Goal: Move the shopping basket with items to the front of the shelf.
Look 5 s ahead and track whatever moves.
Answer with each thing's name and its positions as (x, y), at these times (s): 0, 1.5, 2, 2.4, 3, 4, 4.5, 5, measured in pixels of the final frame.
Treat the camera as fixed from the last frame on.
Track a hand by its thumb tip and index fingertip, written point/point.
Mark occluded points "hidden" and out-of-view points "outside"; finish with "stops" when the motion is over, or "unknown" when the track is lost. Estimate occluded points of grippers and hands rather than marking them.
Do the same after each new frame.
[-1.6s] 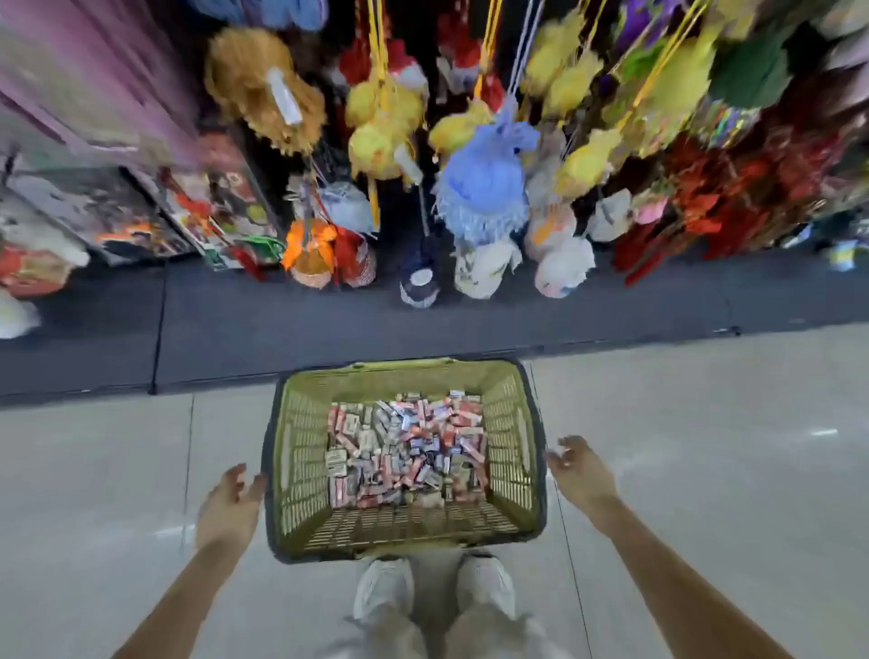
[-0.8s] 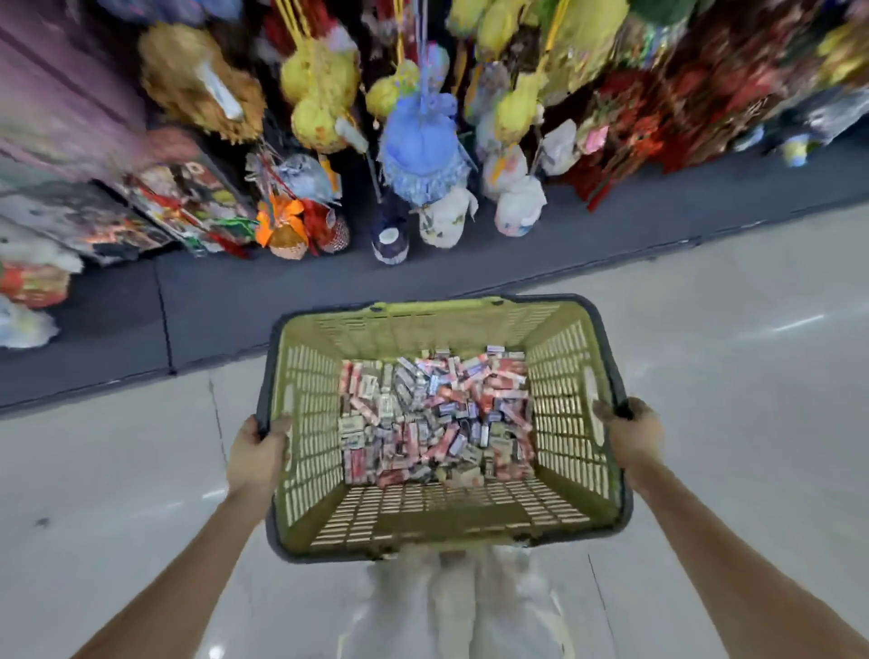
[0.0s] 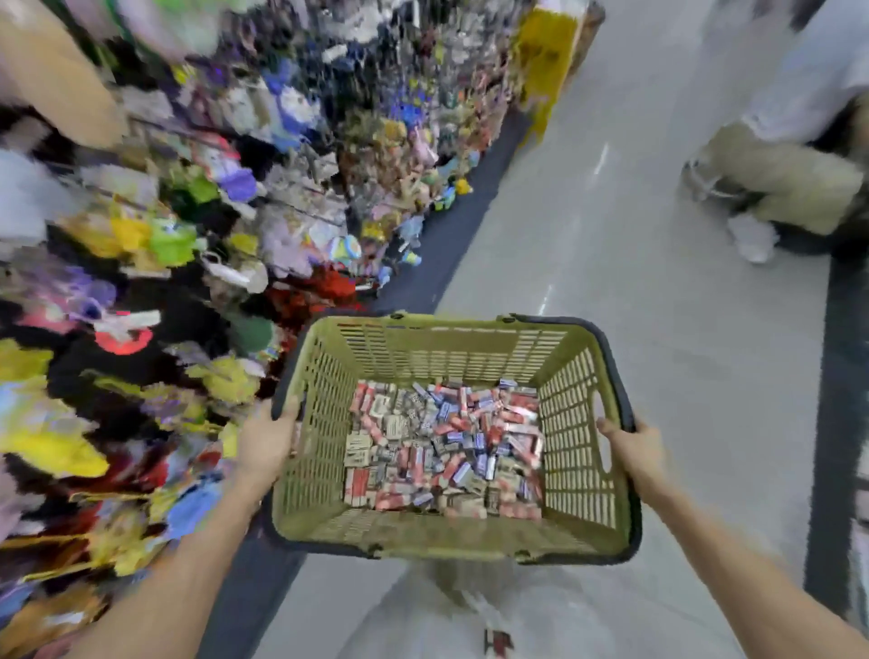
green shopping basket: (451, 438) outside outside outside outside outside outside outside
left hand: (294, 394)/(291, 417) outside outside outside outside outside outside outside
right hand: (599, 419)/(604, 424) outside outside outside outside outside outside outside

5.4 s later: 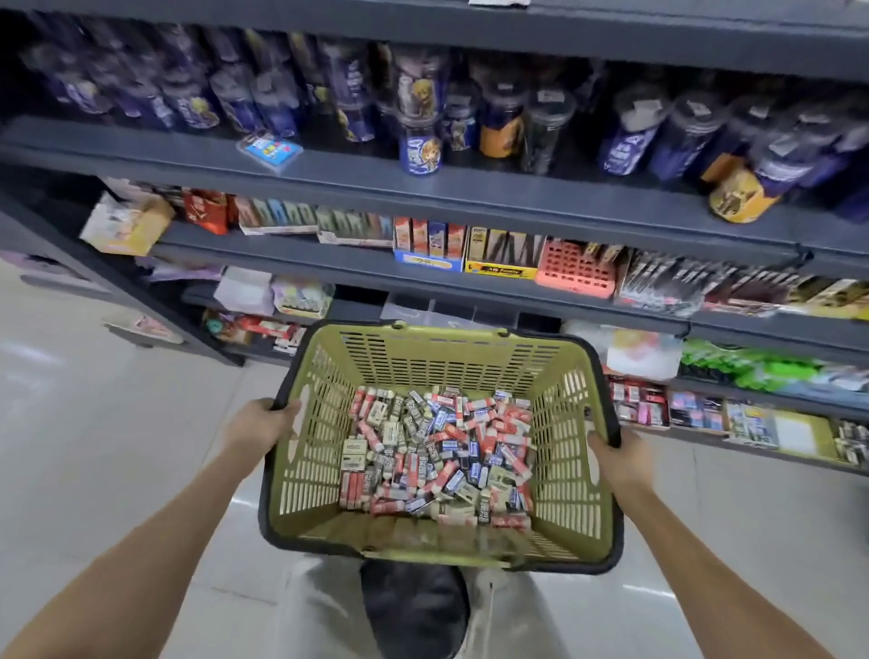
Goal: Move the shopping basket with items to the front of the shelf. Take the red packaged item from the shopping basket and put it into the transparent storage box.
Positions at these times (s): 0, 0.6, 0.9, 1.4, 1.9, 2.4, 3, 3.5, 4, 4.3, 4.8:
left hand: (299, 397)/(297, 421) (363, 386)/(337, 410) (372, 384)/(346, 406) (410, 371)/(400, 349) (408, 376)/(402, 353) (403, 377)/(402, 352) (447, 402)/(450, 393) (460, 409)/(459, 402) (454, 405)/(459, 406) (451, 397)/(452, 405) (452, 407)/(449, 405)
right hand: (592, 436)/(605, 454) (539, 444)/(541, 451) (532, 443)/(538, 448) (494, 407)/(500, 402) (478, 437)/(479, 411) (466, 438)/(473, 417) (455, 435)/(461, 427) (441, 415)/(442, 411) (449, 409)/(452, 410) (475, 415)/(476, 405) (446, 415)/(447, 403)

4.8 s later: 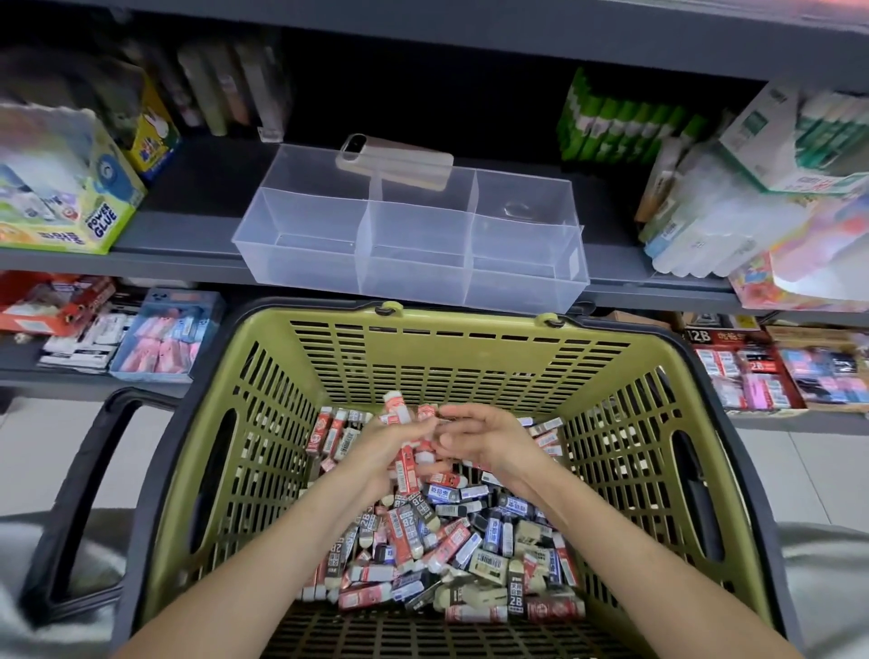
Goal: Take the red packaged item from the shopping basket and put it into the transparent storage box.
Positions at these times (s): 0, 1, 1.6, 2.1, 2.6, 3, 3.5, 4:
red-sleeved eraser: hidden (451, 445) (477, 218) (518, 193) (351, 206) (341, 230) hidden hidden
red-sleeved eraser: hidden (426, 433) (218, 216) (258, 204) (284, 217) (283, 220) (279, 199) (278, 164)
red-sleeved eraser: hidden hidden hidden (234, 250) (270, 255) (272, 262) (274, 242) (287, 247)
red-sleeved eraser: (399, 416) (401, 392) (164, 153) (230, 147) (240, 181) (235, 185) (208, 178) (207, 198)
left hand: (448, 427)/(436, 424) (448, 393)/(443, 400) (227, 161)/(207, 175) (287, 169)/(274, 177) (287, 175)/(299, 186) (278, 176)/(295, 188) (247, 153)/(282, 172) (246, 161)/(265, 179)
right hand: (436, 449)/(433, 421) (466, 439)/(460, 423) (476, 227)/(493, 235) (514, 196)/(522, 222) (364, 211)/(367, 205) (348, 237)/(364, 241) (249, 226)/(292, 236) (303, 157)/(280, 157)

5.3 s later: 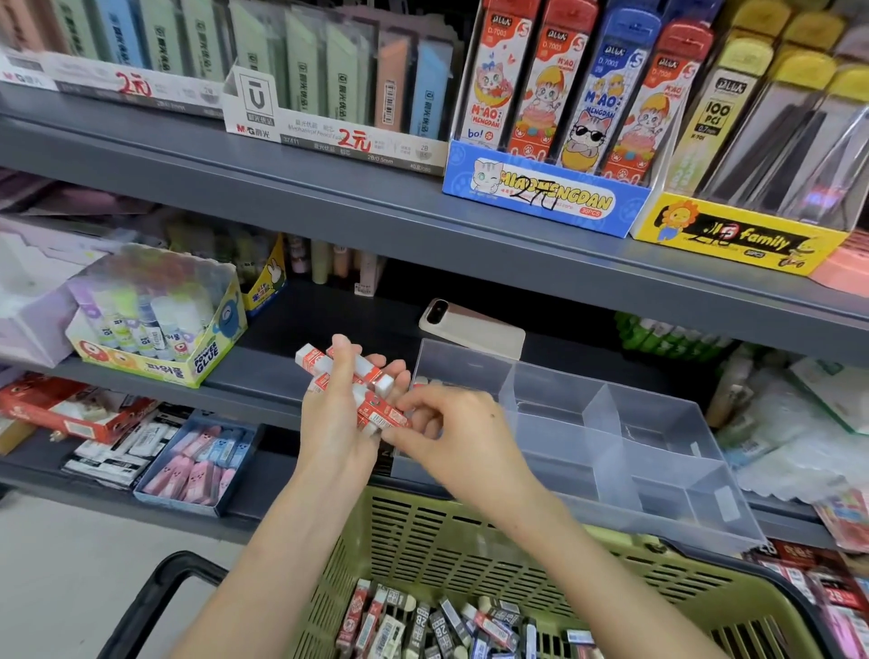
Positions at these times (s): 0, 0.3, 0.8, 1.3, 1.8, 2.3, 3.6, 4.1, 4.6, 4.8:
red-sleeved eraser: (386, 412) (465, 364) (450, 395) hidden hidden hidden hidden hidden hidden (442, 392)
red-sleeved eraser: (367, 372) (375, 375) (386, 380) (396, 364) (566, 387) (532, 422) (510, 412) stops
red-sleeved eraser: hidden hidden hidden hidden hidden hidden (543, 421) (532, 418) (521, 414) (521, 414)
red-sleeved eraser: (316, 364) (317, 354) (335, 356) (353, 349) (434, 371) (454, 383) (455, 417) (467, 402) (593, 403) (574, 372)
left hand: (347, 333)/(369, 345) (347, 334)/(366, 339) (366, 338)/(381, 344) (377, 336)/(405, 339) (455, 345)/(472, 361) (482, 349)/(487, 364) (478, 355)/(493, 375) (457, 350)/(484, 369) (521, 411)/(530, 410) (530, 450)/(517, 417)
right hand: (375, 429)/(381, 411) (464, 375)/(471, 393) (462, 381)/(481, 381) (387, 390)/(391, 384) (557, 385)/(570, 397) (511, 385)/(547, 415) (546, 390)/(558, 389) (528, 375)/(524, 403) (591, 364)/(582, 367) (565, 368)/(563, 364)

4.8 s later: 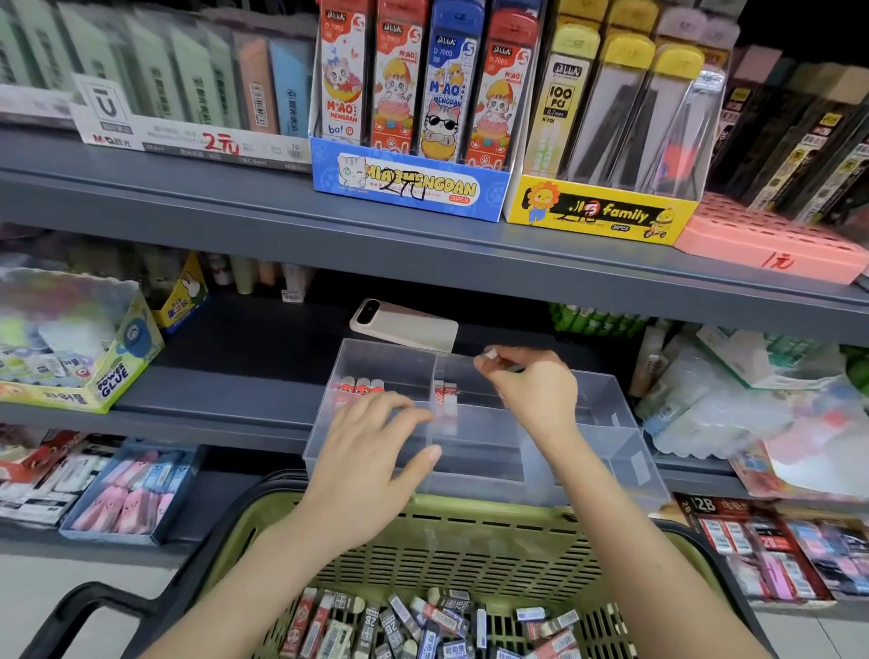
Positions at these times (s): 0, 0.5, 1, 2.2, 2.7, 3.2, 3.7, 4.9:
red-sleeved eraser: (494, 357) (481, 389) (463, 403) stops
bunch of red-sleeved erasers: hidden hidden hidden hidden outside outside outside (387, 644)
left hand: (438, 437)/(433, 406) (432, 443)/(427, 413) (420, 447)/(414, 423) (457, 619)/(450, 624) (515, 604)/(542, 651) (497, 628)/outside (475, 643)/(463, 627) (439, 627)/(432, 621)
right hand: (483, 354)/(484, 351) (476, 384)/(488, 355) (488, 404)/(480, 377) outside/(504, 641) (502, 651)/(493, 645) outside (531, 652)/(534, 614) outside

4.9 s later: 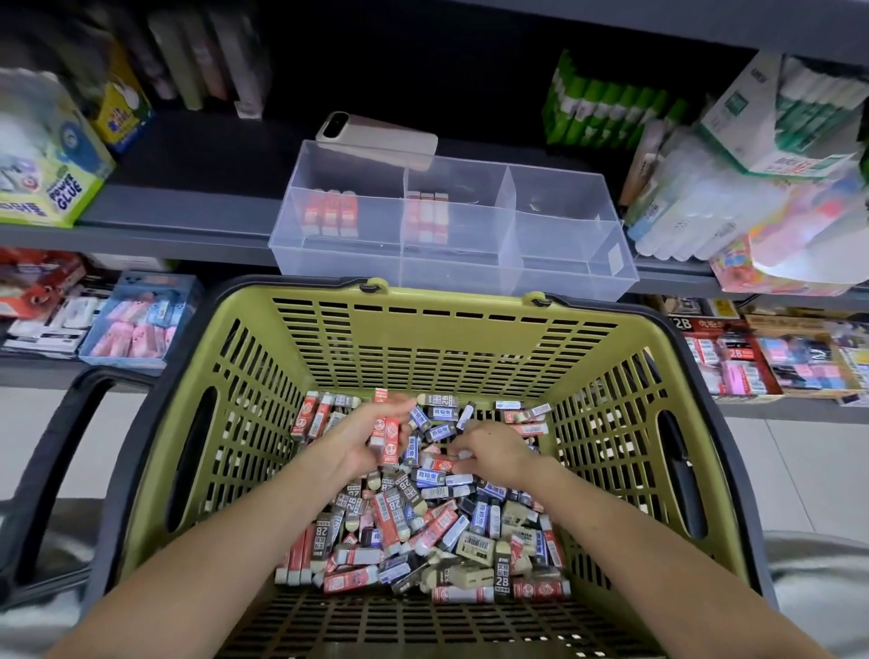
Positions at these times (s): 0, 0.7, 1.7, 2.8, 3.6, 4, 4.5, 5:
red-sleeved eraser: (440, 463) (441, 330) (395, 206) hidden hidden hidden hidden hidden
red-sleeved eraser: hidden (396, 299) (284, 136) (459, 210) hidden hidden hidden hidden
red-sleeved eraser: (390, 443) (364, 371) (265, 217) (355, 186) (374, 193) (483, 152) (479, 173) (474, 192)
bunch of red-sleeved erasers: (379, 421) (349, 326) (239, 170) (327, 165) (343, 180) (345, 177) (370, 185) (377, 182)
left hand: (422, 407)/(418, 407) (409, 310)/(403, 297) (284, 128)/(290, 115) (329, 66)/(365, 124) (338, 90)/(378, 135) (351, 99)/(368, 132) (383, 112)/(398, 142) (377, 101)/(401, 145)
right hand: (451, 462)/(451, 450) (455, 316)/(444, 303) (372, 173)/(401, 181) (459, 191)/(475, 191) (404, 149)/(419, 200) (476, 170)/(478, 180) (481, 193)/(509, 188) (460, 145)/(474, 185)

